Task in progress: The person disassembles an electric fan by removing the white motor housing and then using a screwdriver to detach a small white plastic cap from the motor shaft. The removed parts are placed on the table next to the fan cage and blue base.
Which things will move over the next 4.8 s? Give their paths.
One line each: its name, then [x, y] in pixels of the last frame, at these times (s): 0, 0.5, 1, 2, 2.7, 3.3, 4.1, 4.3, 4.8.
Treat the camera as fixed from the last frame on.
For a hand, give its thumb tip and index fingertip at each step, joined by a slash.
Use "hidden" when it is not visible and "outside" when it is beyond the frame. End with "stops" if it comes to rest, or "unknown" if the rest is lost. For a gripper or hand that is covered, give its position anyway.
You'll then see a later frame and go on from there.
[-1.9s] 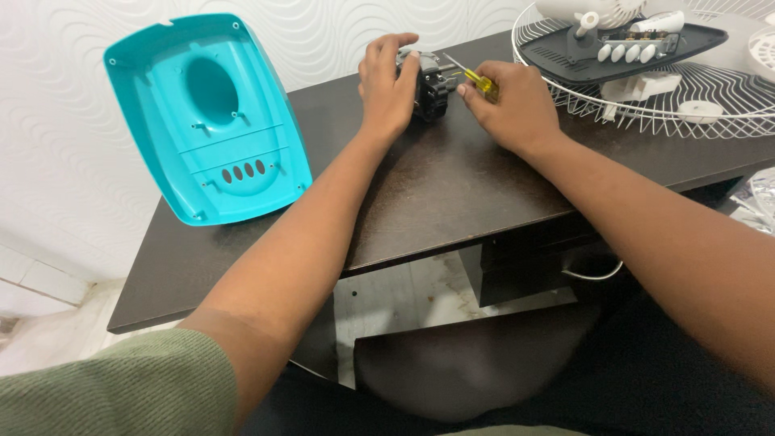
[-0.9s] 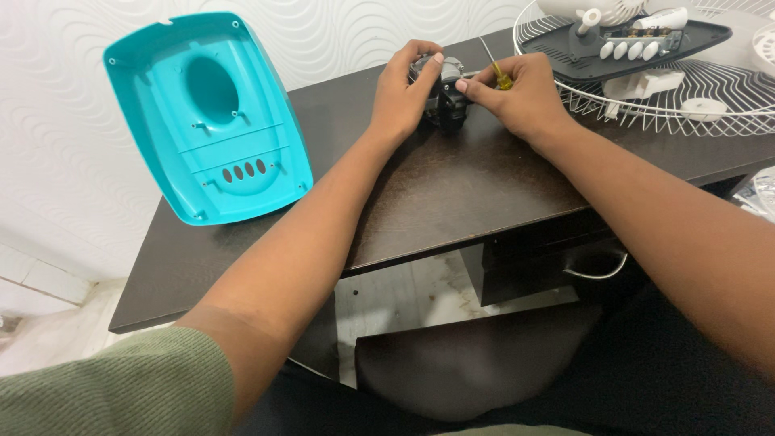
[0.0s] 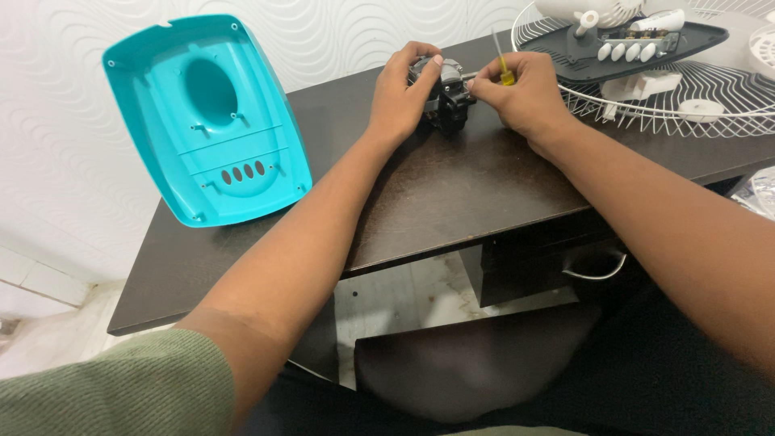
grey and black fan motor: [444, 92] [442, 90] [427, 86] [428, 86] [418, 76] [411, 75] stops
yellow-handled screwdriver: [504, 65] [514, 61] [489, 75] [486, 74] [484, 71] [472, 78] [473, 84] stops
small metal screw: [467, 85] [477, 80] [471, 101] [474, 109] stops
left hand: [437, 61]/[435, 54] [429, 56]/[425, 54] [408, 53]/[410, 50] [436, 65]/[418, 48] [437, 97]/[399, 18] [436, 99]/[386, 19] [427, 110]/[388, 19] [426, 109]/[387, 20] [439, 109]/[392, 26]
right hand: [468, 86]/[475, 88] [482, 86]/[479, 74] [475, 98]/[477, 94] [480, 80]/[492, 64] [477, 73]/[477, 65] [466, 78]/[464, 70] [461, 83]/[466, 79] [461, 86]/[466, 80] [460, 89]/[465, 82]

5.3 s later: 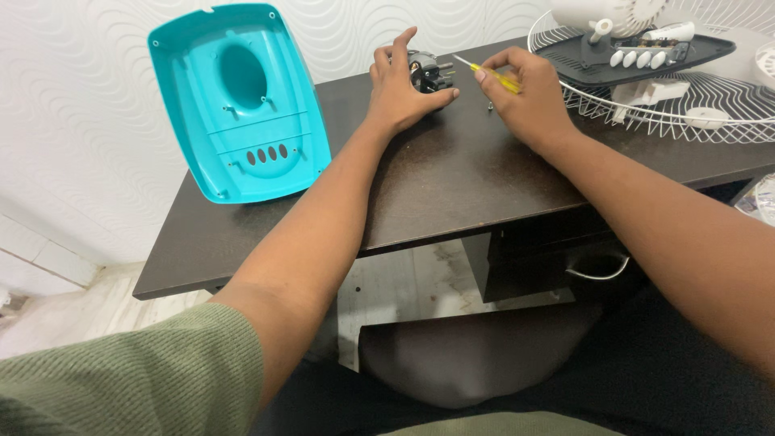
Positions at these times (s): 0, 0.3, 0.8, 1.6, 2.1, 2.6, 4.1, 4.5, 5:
yellow-handled screwdriver: [490, 75] [481, 78] [452, 78] [456, 79] [455, 80] [450, 76] [450, 85] [463, 82] [463, 85]
left hand: [452, 100]/[410, 29] [452, 99]/[404, 28] [451, 107]/[406, 31] [448, 110]/[408, 36] [446, 112]/[407, 36] [447, 109]/[412, 38] [445, 105]/[422, 43] stops
right hand: [481, 76]/[486, 74] [475, 76]/[478, 77] [456, 72]/[459, 83] [459, 68]/[457, 90] [459, 69]/[456, 91] [455, 68]/[455, 91] [443, 86]/[443, 76] [465, 80]/[464, 77] [457, 87]/[457, 78]

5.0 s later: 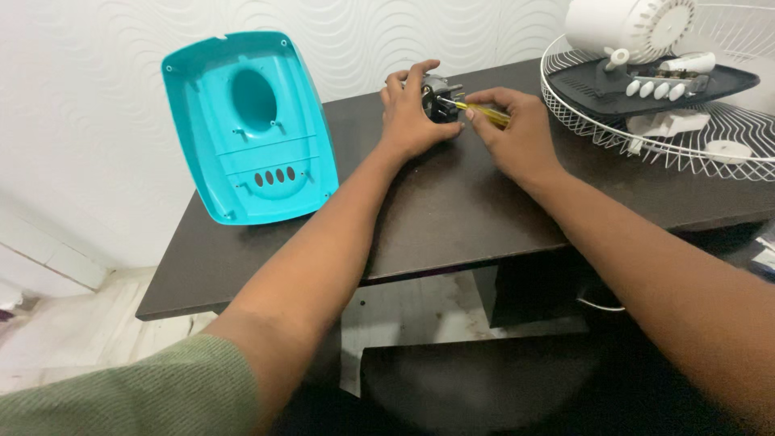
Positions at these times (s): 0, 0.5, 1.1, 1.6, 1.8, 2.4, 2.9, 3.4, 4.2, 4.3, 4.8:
yellow-handled screwdriver: [477, 110] [472, 112] [468, 115] [454, 114] [453, 114] [459, 119] [465, 116] stops
right hand: [471, 112]/[471, 103] [467, 109]/[474, 113] [461, 108]/[471, 113] [454, 121]/[455, 108] [457, 132]/[452, 132] [451, 119]/[453, 111] [456, 104]/[472, 117] [456, 104]/[467, 109] stops

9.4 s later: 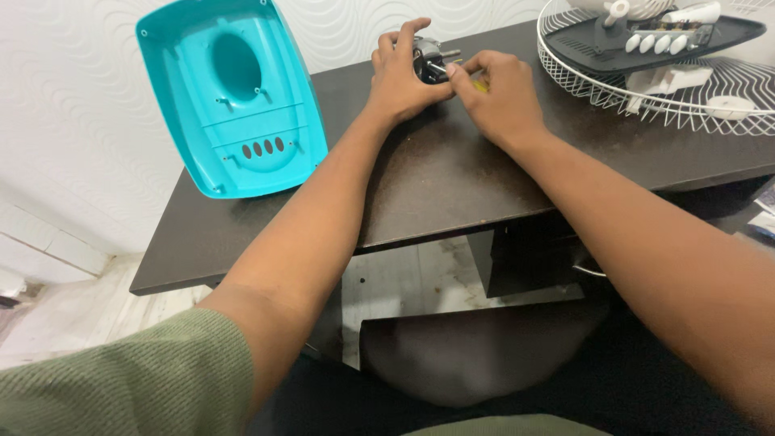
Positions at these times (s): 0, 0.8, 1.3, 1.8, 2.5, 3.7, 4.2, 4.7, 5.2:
grey and black fan motor: [427, 61] [427, 62] [427, 61] [425, 60] [427, 62] [421, 73] [421, 81] stops
left hand: [452, 88]/[424, 21] [451, 92]/[423, 22] [451, 89]/[424, 20] [451, 90]/[424, 20] [450, 92]/[424, 20] [412, 65]/[417, 55] [414, 65]/[415, 54] [417, 71]/[418, 62] [417, 72]/[419, 64]

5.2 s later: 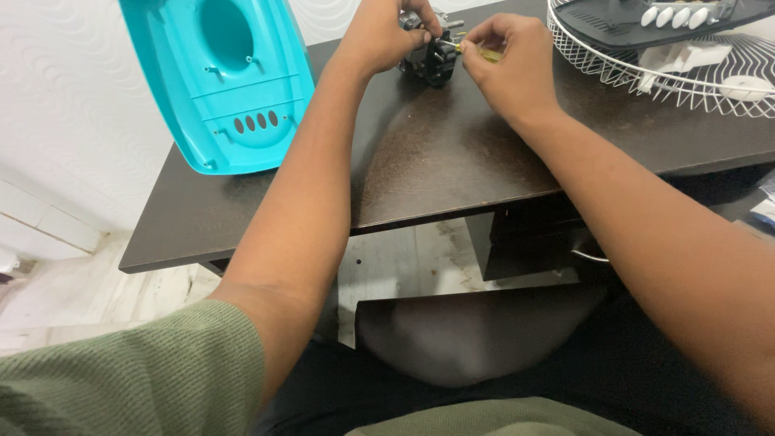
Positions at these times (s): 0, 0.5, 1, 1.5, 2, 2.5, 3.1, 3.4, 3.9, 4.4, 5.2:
yellow-handled screwdriver: [472, 50] [480, 49] [474, 48] [485, 11] [473, 39] [475, 26] [462, 30] [458, 36] [480, 33] [478, 44] [478, 43]
left hand: [427, 39]/[429, 30] [425, 41]/[422, 5] [428, 47]/outside [435, 40]/outside [449, 75]/[442, 3] [443, 71]/[436, 5] [433, 65]/[436, 3] [433, 66]/[436, 3] [433, 65]/[437, 4] [434, 61]/[436, 2] [439, 60]/[437, 2]
right hand: [464, 45]/[471, 43] [464, 41]/[469, 41] [463, 51]/[468, 41] [494, 14]/[485, 8] [449, 60]/[465, 27] [464, 37]/[480, 19] [471, 28]/[476, 28] [468, 32]/[472, 34] [478, 33]/[476, 24] [474, 50]/[472, 41] [471, 48]/[469, 35]

